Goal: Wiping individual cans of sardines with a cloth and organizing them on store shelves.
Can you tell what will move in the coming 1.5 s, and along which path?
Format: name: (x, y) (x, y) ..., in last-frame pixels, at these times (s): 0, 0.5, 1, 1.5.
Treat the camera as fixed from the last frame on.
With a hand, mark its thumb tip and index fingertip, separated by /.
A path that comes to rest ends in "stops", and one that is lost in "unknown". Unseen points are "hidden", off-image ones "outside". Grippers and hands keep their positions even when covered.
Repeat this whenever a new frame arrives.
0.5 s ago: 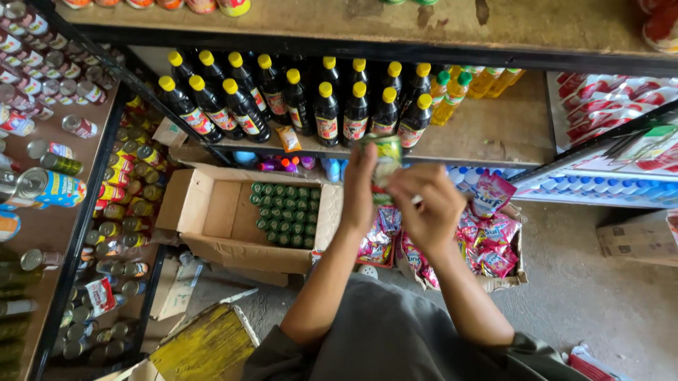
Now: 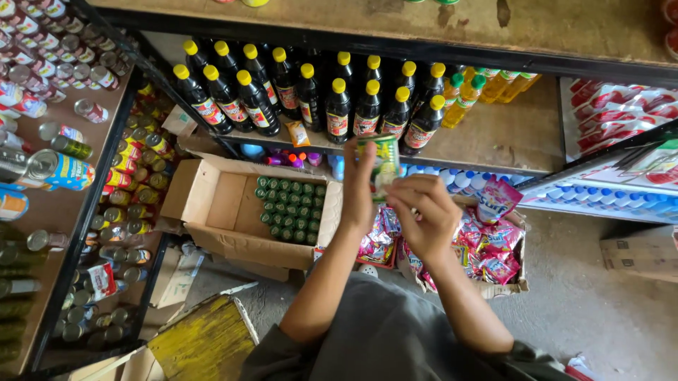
green sardine can: (382, 165) (396, 165) (413, 176) (427, 174)
small pale cloth: (387, 180) (395, 188) (422, 187) hidden
left hand: (373, 146)/(378, 138) (389, 147)/(392, 133) (410, 151)/(415, 140) (424, 154)/(427, 140)
right hand: (388, 194)/(386, 190) (397, 196)/(398, 195) (422, 192)/(419, 194) (440, 178)/(439, 184)

